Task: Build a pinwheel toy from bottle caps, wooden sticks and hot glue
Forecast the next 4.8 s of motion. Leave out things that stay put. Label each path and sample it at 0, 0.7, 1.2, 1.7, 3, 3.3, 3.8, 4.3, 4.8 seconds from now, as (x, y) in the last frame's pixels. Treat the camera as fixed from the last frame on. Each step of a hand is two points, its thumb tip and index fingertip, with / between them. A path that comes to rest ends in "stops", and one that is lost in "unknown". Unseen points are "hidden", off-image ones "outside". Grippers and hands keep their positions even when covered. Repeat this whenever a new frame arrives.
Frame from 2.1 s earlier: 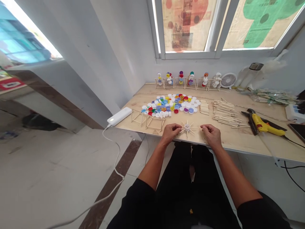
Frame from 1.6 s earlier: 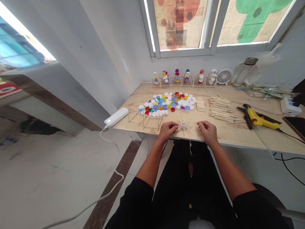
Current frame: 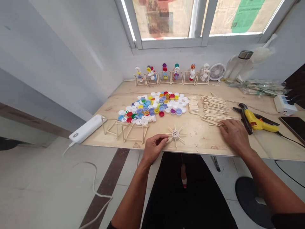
thin wooden stick: hidden (219, 125) (200, 131) (196, 130) (215, 132) stops
thin wooden stick: hidden hidden hidden hidden hidden (220, 121) (209, 125) (214, 128) (212, 129)
right hand: (221, 127)/(220, 124) (220, 126)/(220, 127) (209, 133)/(210, 134) (196, 129)/(196, 130) (221, 129)/(221, 129) (220, 126)/(220, 127) (210, 133)/(210, 132) (215, 133)/(215, 133) (213, 134)/(212, 135)

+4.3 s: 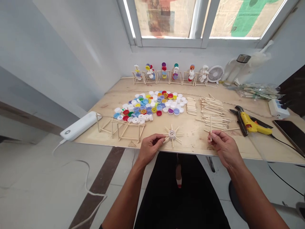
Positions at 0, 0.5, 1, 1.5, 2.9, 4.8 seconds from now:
thin wooden stick: (211, 128) (209, 130) (213, 131) (214, 132) (217, 134) (217, 134)
wooden axle stick: hidden hidden hidden hidden (220, 123) (227, 148)
right hand: (211, 134)/(211, 134) (210, 135)/(209, 136) (218, 139)/(217, 140) (222, 130)/(222, 131) (222, 124)/(219, 123) (236, 155)/(231, 145)

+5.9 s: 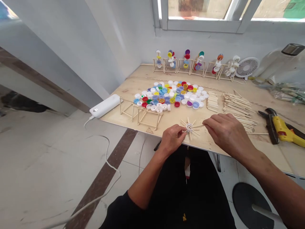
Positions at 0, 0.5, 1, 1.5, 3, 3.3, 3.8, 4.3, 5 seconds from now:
white bottle-cap hub with wooden spokes: (190, 128) (189, 128) (190, 129) (191, 131) (207, 157) (209, 164) stops
wooden axle stick: (199, 126) (196, 124) (192, 122) (193, 127) (219, 160) (220, 166) (220, 168) (220, 168) (220, 171)
left hand: (185, 134)/(187, 132) (184, 134)/(187, 132) (184, 133)/(187, 132) (185, 134)/(188, 134) (207, 165)/(205, 153) (211, 174)/(208, 159) (208, 173)/(206, 158) (209, 171)/(206, 157) (210, 170)/(208, 156)
right hand: (209, 124)/(206, 127) (206, 120)/(204, 125) (199, 117)/(197, 124) (196, 121)/(195, 125) (226, 166)/(222, 159) (227, 172)/(221, 169) (226, 174)/(219, 170) (226, 176)/(220, 171) (225, 178)/(221, 179)

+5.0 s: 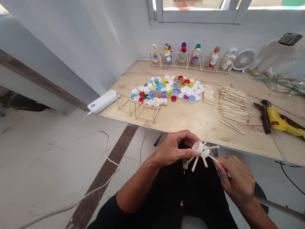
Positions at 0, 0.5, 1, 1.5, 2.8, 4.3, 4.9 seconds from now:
white bottle-cap hub with wooden spokes: (201, 149) (199, 155) (201, 155) (202, 155) (194, 140) (191, 133) (195, 131)
wooden axle stick: (213, 158) (208, 164) (205, 158) (201, 155) (199, 142) (195, 133) (196, 131)
left hand: (201, 156)/(200, 144) (201, 165)/(200, 153) (201, 163)/(200, 152) (202, 161)/(201, 151) (189, 135)/(186, 138) (185, 129)/(184, 135) (184, 126)/(182, 134)
right hand: (217, 164)/(213, 166) (210, 170)/(206, 177) (211, 168)/(208, 170) (209, 162)/(204, 167) (208, 147)/(204, 143) (205, 167)/(200, 154) (204, 167)/(198, 156)

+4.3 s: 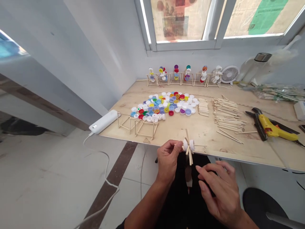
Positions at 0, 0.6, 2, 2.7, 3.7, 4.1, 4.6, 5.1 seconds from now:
white bottle-cap hub with wooden spokes: (189, 146) (192, 143) (191, 145) (194, 145) (192, 145) (188, 141) (185, 141) (184, 140)
wooden axle stick: (193, 146) (193, 143) (195, 147) (193, 144) (189, 144) (190, 142) (188, 143) (186, 143)
left hand: (182, 142)/(182, 149) (181, 140)/(180, 148) (184, 140)/(183, 148) (190, 147)/(189, 139) (188, 147)/(188, 142) (183, 141)/(182, 135) (188, 150)/(178, 139) (186, 146)/(179, 139)
right hand: (205, 181)/(198, 167) (205, 180)/(197, 169) (205, 151)/(204, 149) (205, 152)/(204, 151) (200, 152)/(199, 152) (201, 151)/(200, 151) (197, 150)/(196, 152) (195, 153)/(193, 154)

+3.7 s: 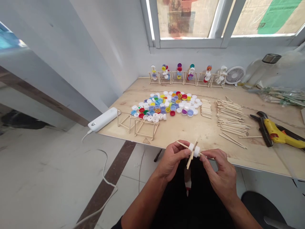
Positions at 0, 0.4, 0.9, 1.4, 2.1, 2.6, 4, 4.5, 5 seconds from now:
white bottle-cap hub with wooden spokes: (194, 150) (191, 146) (187, 146) (186, 144) (184, 142) (190, 152) (177, 130) (177, 130) (179, 125)
wooden axle stick: (191, 149) (193, 147) (190, 148) (188, 147) (186, 146) (191, 153) (178, 134) (177, 133) (180, 127)
left hand: (191, 152)/(190, 147) (185, 145)/(184, 138) (190, 155)/(179, 143) (188, 150)/(181, 142) (181, 145)/(181, 140) (189, 154)/(189, 146) (173, 133)/(175, 128) (173, 131)/(176, 127) (176, 128)/(177, 123)
right hand: (203, 157)/(202, 158) (204, 156)/(203, 157) (200, 156)/(199, 157) (197, 159)/(195, 159) (206, 162)/(201, 160) (209, 159)/(204, 149) (191, 115)/(191, 111) (189, 113)/(190, 109) (189, 114)/(189, 109)

